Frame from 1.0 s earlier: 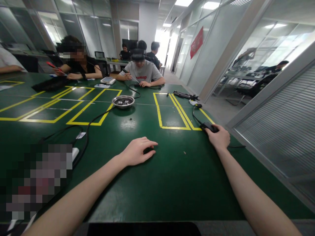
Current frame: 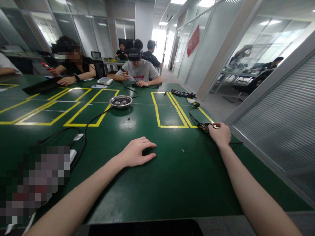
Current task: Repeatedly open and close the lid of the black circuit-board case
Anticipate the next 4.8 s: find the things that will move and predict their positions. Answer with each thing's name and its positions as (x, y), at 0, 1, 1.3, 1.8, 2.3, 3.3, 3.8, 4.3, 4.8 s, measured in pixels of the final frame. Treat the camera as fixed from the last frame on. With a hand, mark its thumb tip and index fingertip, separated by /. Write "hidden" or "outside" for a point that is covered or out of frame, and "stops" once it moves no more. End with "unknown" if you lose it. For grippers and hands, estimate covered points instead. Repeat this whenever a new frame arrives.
black plastic case lid: (211, 125) (186, 132) (176, 134) (159, 148) (158, 143) (154, 137) stops
black plastic case base: (205, 130) (184, 137) (174, 140) (158, 157) stops
green circuit board with power cord: (205, 128) (184, 135) (176, 137) (161, 153) (163, 149) (156, 150) (153, 147) stops
left hand: (155, 155)/(157, 149) (155, 155)/(156, 151) (156, 156)/(161, 141) (162, 164)/(159, 149) (155, 156)/(155, 146) (154, 154)/(155, 149) (151, 151)/(150, 145) (148, 146)/(149, 144) (143, 146)/(143, 146)

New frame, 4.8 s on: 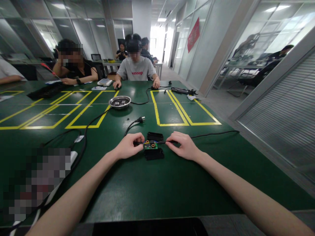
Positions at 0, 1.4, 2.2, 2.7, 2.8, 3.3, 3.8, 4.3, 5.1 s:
black plastic case lid: (155, 136) (155, 136) (155, 136) (155, 136) (155, 136) (155, 136) (155, 136) (153, 141) (155, 148)
green circuit board with power cord: (151, 145) (155, 154) stops
left hand: (142, 146)/(142, 146) (149, 156)/(142, 156) (147, 155)/(147, 156) (145, 155)/(147, 156) (144, 155)/(147, 155) (146, 144)/(146, 149) (147, 145)/(150, 146) (146, 143)/(150, 133) (148, 151)/(152, 147)
right hand: (166, 143)/(167, 146) (162, 149)/(165, 155) (162, 150)/(166, 154) (162, 147)/(163, 149) (162, 148)/(162, 149) (162, 147)/(161, 148) (162, 145)/(160, 140) (161, 146)/(157, 141) (161, 152)/(155, 148)

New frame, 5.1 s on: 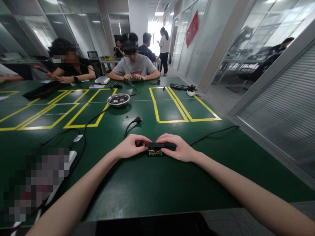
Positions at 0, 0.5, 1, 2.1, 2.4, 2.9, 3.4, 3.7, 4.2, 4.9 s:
black plastic case lid: (155, 146) (154, 148) (155, 149) (155, 147) (154, 146) (155, 144) (155, 141) (155, 139) (162, 134) (210, 112)
black plastic case base: (155, 154) (155, 154) (155, 153) (155, 151) (154, 150) (155, 149) (155, 144) (155, 142) (162, 137) (210, 115)
left hand: (148, 148)/(152, 145) (149, 158)/(153, 145) (148, 158)/(148, 149) (157, 154)/(153, 149) (158, 154)/(153, 148) (157, 150)/(150, 147) (153, 146)/(151, 141) (153, 145)/(153, 139) (151, 142)/(155, 130) (151, 147)/(157, 140)
right hand: (161, 149)/(156, 145) (161, 155)/(156, 149) (160, 158)/(154, 148) (158, 153)/(155, 145) (158, 153)/(153, 144) (160, 149)/(152, 141) (158, 145)/(154, 139) (158, 144)/(155, 138) (163, 140)/(157, 128) (205, 115)/(210, 112)

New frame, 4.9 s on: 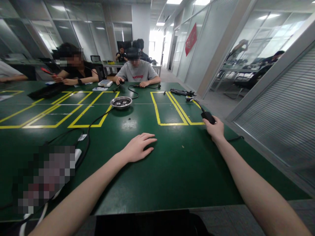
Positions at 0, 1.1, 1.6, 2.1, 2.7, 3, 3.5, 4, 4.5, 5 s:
black plastic case lid: (208, 117) (211, 117) (208, 120) (197, 123) (180, 128) (157, 149) (158, 138) stops
black plastic case base: (208, 119) (205, 123) (203, 125) (193, 128) (178, 133) (158, 158) (160, 158) stops
green circuit board with power cord: hidden (205, 121) (202, 122) (193, 126) (179, 130) (158, 153) (159, 148) (158, 148) stops
left hand: (152, 148)/(157, 142) (153, 149)/(157, 145) (153, 149)/(158, 145) (153, 149)/(157, 145) (153, 147)/(157, 141) (158, 165)/(153, 152) (153, 156)/(155, 145) (152, 154)/(152, 148) (150, 148)/(149, 148) (148, 148)/(148, 148)
right hand: (204, 119)/(208, 116) (211, 119)/(212, 119) (206, 121)/(210, 120) unknown

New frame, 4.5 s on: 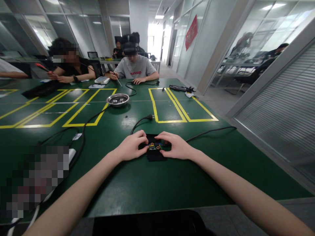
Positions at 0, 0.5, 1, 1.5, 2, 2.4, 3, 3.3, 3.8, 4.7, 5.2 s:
black plastic case lid: (154, 138) (154, 138) (154, 138) (154, 138) (154, 138) (154, 138) (154, 138) (154, 138) (152, 137) (153, 141) (153, 145)
left hand: (147, 147)/(147, 146) (146, 146)/(145, 147) (150, 153)/(145, 151) (151, 160)/(149, 151) (150, 158)/(148, 150) (150, 156)/(147, 148) (148, 153)/(146, 152) (146, 151)/(146, 151) (145, 140)/(143, 140) (145, 144)/(144, 142) (147, 143)/(146, 143)
right hand: (161, 151)/(153, 141) (161, 148)/(158, 139) (167, 147)/(168, 149) (167, 151)/(166, 152) (165, 151)/(164, 152) (163, 149)/(166, 152) (163, 147)/(165, 152) (163, 144)/(166, 149) (162, 140)/(163, 141) (160, 139)/(157, 138) (161, 149)/(156, 145)

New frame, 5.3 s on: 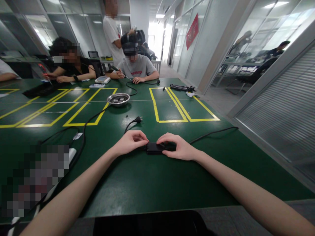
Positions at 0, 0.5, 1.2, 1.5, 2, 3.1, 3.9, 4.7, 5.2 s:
black plastic case lid: (155, 147) (157, 146) (155, 143) (156, 142) (157, 142) (156, 144) (153, 145) (192, 125) (208, 117)
black plastic case base: (155, 152) (157, 151) (155, 147) (156, 146) (157, 146) (156, 148) (155, 149) (191, 129) (207, 120)
left hand: (149, 143)/(147, 143) (153, 148)/(151, 146) (156, 152)/(150, 144) (154, 150)/(150, 145) (155, 149)/(152, 143) (154, 150)/(153, 144) (154, 146)/(151, 144) (156, 156)/(158, 144) (156, 160)/(158, 144)
right hand: (163, 151)/(157, 146) (160, 155)/(154, 143) (157, 152)/(154, 140) (158, 150)/(159, 144) (158, 149)/(156, 142) (157, 149)/(152, 143) (158, 150)/(148, 139) unknown

